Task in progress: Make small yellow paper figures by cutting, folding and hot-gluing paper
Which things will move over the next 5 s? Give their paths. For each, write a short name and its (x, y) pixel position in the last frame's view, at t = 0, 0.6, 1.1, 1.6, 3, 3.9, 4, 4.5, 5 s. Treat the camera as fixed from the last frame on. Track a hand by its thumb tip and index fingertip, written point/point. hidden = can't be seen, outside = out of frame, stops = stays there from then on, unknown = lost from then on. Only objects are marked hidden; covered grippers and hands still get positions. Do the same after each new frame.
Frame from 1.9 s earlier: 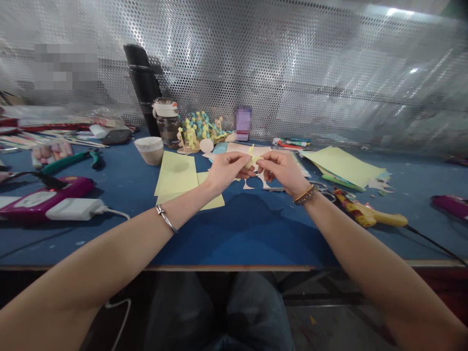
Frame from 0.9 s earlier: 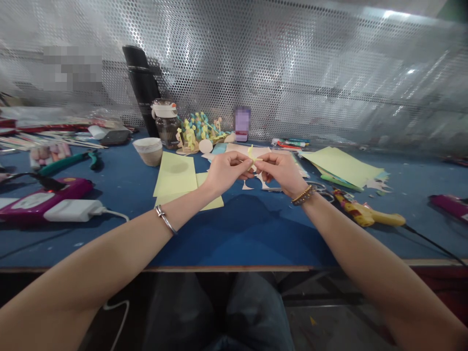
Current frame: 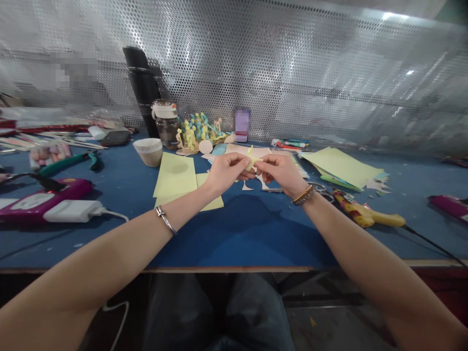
right hand: (254, 163)/(258, 171) (256, 161)/(257, 169) (257, 159)/(257, 166) (260, 155)/(259, 165) (256, 161)/(257, 166) stops

